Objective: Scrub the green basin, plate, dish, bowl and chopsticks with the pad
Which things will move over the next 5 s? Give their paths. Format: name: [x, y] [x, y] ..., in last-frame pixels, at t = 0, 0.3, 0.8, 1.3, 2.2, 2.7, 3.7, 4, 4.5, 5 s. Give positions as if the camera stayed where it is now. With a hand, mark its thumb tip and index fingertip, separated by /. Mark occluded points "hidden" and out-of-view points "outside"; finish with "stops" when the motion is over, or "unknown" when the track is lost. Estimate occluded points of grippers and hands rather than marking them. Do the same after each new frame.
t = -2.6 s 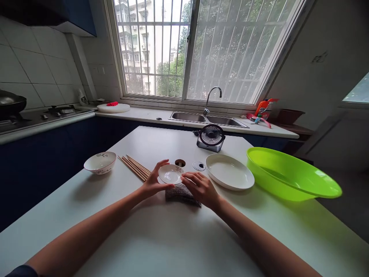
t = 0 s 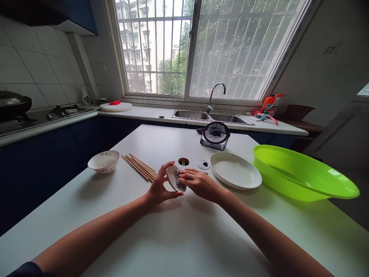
small white dish: [174, 178] [176, 179] [177, 179] [179, 175] [188, 186] [185, 183] [184, 184] [187, 187] [186, 185] [183, 181]
grey scouring pad: [182, 182] [183, 186] [189, 187] [185, 181] [204, 173] [208, 174] [190, 183] [207, 171] [208, 172] [189, 188]
left hand: [182, 196]/[174, 165] [183, 196]/[175, 166] [185, 197]/[177, 162] [186, 196]/[176, 158] [193, 202]/[189, 164] [192, 200]/[183, 164] [191, 201]/[185, 163] [193, 202]/[191, 168] [192, 198]/[190, 169] [190, 200]/[184, 164]
right hand: [185, 180]/[178, 182] [185, 186]/[182, 193] [185, 189]/[180, 188] [181, 182]/[174, 179] [188, 184]/[179, 177] [189, 178]/[185, 178] [185, 180]/[178, 176] [189, 182]/[180, 175] [188, 177]/[182, 176] [189, 186]/[187, 192]

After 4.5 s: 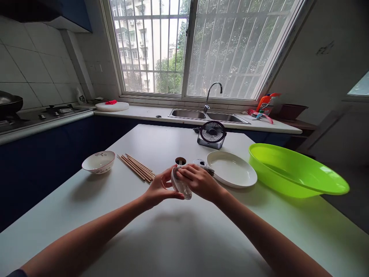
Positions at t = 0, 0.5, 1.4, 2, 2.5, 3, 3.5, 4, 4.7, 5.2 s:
small white dish: [180, 185] [177, 180] [177, 183] [163, 165] [162, 164] [163, 166] [168, 169] [174, 163] [173, 167] [173, 167]
grey scouring pad: [202, 171] [183, 188] [190, 182] [188, 172] [186, 183] stops
left hand: [185, 198]/[184, 169] [183, 200]/[178, 164] [184, 201]/[178, 163] [170, 174]/[161, 152] [169, 173]/[161, 151] [170, 175]/[160, 152] [174, 177]/[166, 155] [168, 167]/[166, 158] [168, 165]/[165, 158] [171, 181]/[167, 155]
right hand: [182, 177]/[176, 176] [183, 186]/[181, 192] [179, 173]/[176, 170] [185, 171]/[182, 168] [179, 187]/[178, 187] [177, 187]/[176, 187] [179, 181]/[175, 181] [185, 169]/[183, 169] [178, 180]/[183, 158] [179, 179]/[182, 161]

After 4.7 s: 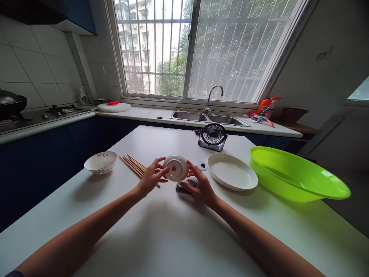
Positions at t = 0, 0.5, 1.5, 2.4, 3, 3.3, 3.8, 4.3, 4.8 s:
small white dish: [175, 168] [175, 169] [175, 174] [168, 169] [177, 174] [179, 177] stops
grey scouring pad: [188, 185] [188, 185] [188, 185] [195, 185] [196, 175] [190, 172] [189, 172] [190, 174] [189, 170]
left hand: [171, 167]/[168, 160] [174, 183]/[170, 157] [175, 189]/[171, 158] [169, 175]/[161, 157] [178, 190]/[172, 162] [181, 193]/[175, 164] [182, 194]/[177, 164] [182, 193]/[179, 163] [183, 195]/[181, 165]
right hand: [181, 182]/[186, 160] [181, 181]/[184, 163] [176, 189]/[174, 177] [180, 188]/[174, 179] [195, 166]/[189, 158] [190, 177]/[185, 163] [189, 178]/[187, 162] [189, 178]/[188, 163] [194, 177]/[191, 162]

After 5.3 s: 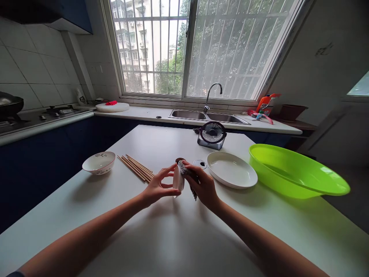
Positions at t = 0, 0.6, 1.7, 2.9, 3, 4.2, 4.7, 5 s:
left hand: [181, 192]/[179, 164] [180, 191]/[178, 165] [182, 196]/[177, 160] [180, 189]/[175, 164] [180, 185]/[173, 162] [180, 182]/[176, 162] [183, 194]/[178, 163] [180, 185]/[178, 166]
right hand: [185, 176]/[184, 167] [188, 182]/[182, 174] [188, 178]/[183, 170] [186, 180]/[180, 173] [186, 182]/[179, 175] [187, 180]/[183, 170] [188, 176]/[183, 166] [185, 184]/[178, 175]

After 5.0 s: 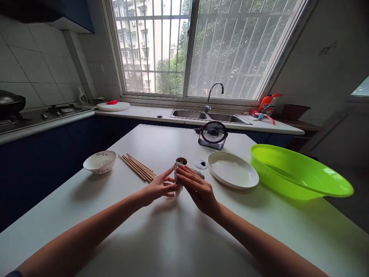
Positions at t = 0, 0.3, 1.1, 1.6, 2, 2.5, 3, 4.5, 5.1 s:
small white dish: [178, 183] [178, 179] [178, 176] [177, 181] [179, 180] [176, 181] [178, 176] [175, 173] [173, 170]
left hand: [180, 184]/[178, 165] [182, 188]/[178, 161] [180, 188]/[175, 160] [180, 185]/[175, 164] [182, 185]/[177, 164] [178, 178]/[173, 162] [180, 186]/[174, 162] [173, 166]/[179, 164] [166, 159]/[179, 166]
right hand: [185, 184]/[179, 175] [188, 180]/[183, 170] [189, 178]/[183, 169] [186, 183]/[180, 173] [189, 178]/[184, 168] [186, 183]/[179, 173] [189, 180]/[183, 169] [188, 183]/[182, 173] [189, 187]/[180, 178]

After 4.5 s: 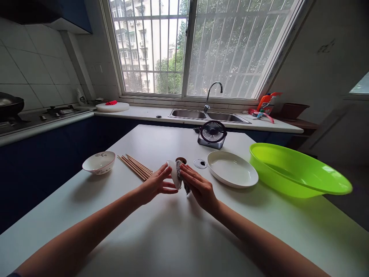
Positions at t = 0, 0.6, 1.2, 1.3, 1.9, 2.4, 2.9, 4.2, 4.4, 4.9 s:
small white dish: [174, 173] [172, 169] [168, 166] [167, 166] [167, 170] [167, 170] [173, 178] [168, 172] [166, 169] [170, 176]
grey scouring pad: [183, 176] [186, 171] [184, 174] [184, 174] [187, 169] [193, 180] [192, 184] [188, 180] [188, 181] [185, 172]
left hand: [171, 166]/[177, 164] [164, 159]/[178, 166] [157, 155]/[176, 160] [158, 157]/[174, 159] [172, 181]/[165, 156] [171, 185]/[162, 157] [175, 200]/[168, 168] [169, 182]/[166, 159] [167, 179]/[162, 157] [173, 187]/[169, 163]
right hand: [187, 182]/[181, 173] [187, 187]/[178, 178] [189, 181]/[182, 172] [189, 180]/[182, 171] [190, 174]/[181, 166] [181, 183]/[174, 178] [183, 173]/[175, 173] [183, 183]/[179, 173] [183, 188]/[177, 179] [187, 177]/[181, 168]

